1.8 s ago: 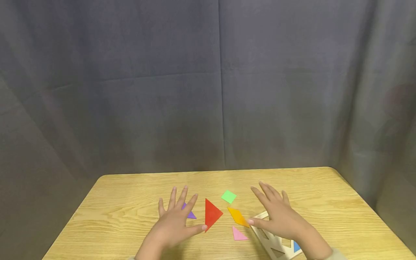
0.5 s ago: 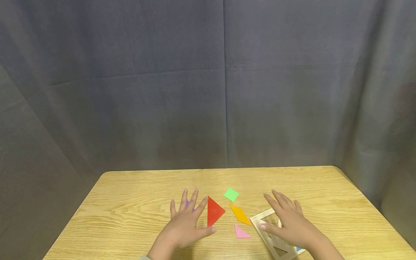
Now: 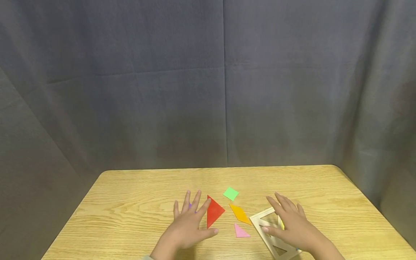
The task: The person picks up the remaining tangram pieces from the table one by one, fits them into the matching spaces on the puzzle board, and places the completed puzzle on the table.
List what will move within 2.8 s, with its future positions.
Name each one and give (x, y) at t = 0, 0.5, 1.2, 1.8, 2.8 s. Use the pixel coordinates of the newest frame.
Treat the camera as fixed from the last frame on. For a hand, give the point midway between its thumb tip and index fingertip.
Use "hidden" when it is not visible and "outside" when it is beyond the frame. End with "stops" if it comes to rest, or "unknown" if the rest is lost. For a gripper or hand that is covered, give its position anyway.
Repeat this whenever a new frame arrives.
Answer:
right hand: (263, 208) (267, 210) (273, 214) (277, 217) (281, 224)

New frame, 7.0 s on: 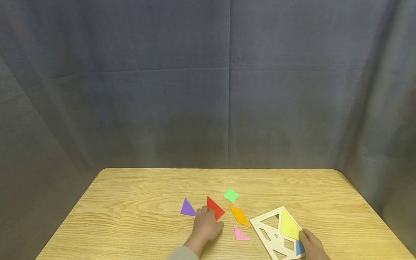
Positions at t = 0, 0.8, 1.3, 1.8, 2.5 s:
left hand: (216, 213) (216, 208) (216, 204) (217, 202) (216, 206)

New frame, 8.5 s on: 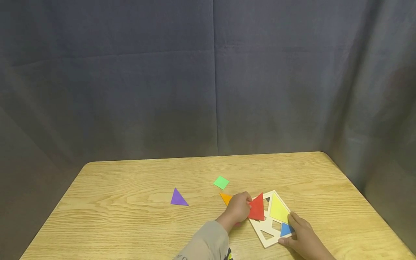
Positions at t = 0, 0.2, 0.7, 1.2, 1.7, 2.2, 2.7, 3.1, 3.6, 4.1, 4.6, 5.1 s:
large red triangle piece: (257, 208) (258, 208) (260, 209) (262, 208) (264, 207) (266, 206) (266, 206) (266, 206) (267, 205) stops
left hand: (250, 200) (250, 201) (252, 201) (252, 201) (256, 198) (262, 201) (266, 208) (266, 206) (266, 205) (267, 204) stops

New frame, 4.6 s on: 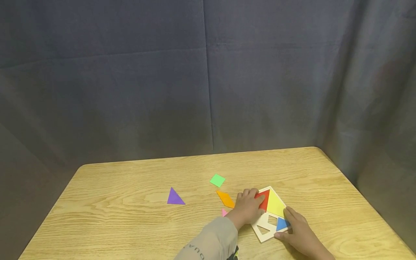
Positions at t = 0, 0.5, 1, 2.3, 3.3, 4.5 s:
left hand: (263, 199) (264, 198) (264, 197) (261, 198) (257, 200) (245, 196)

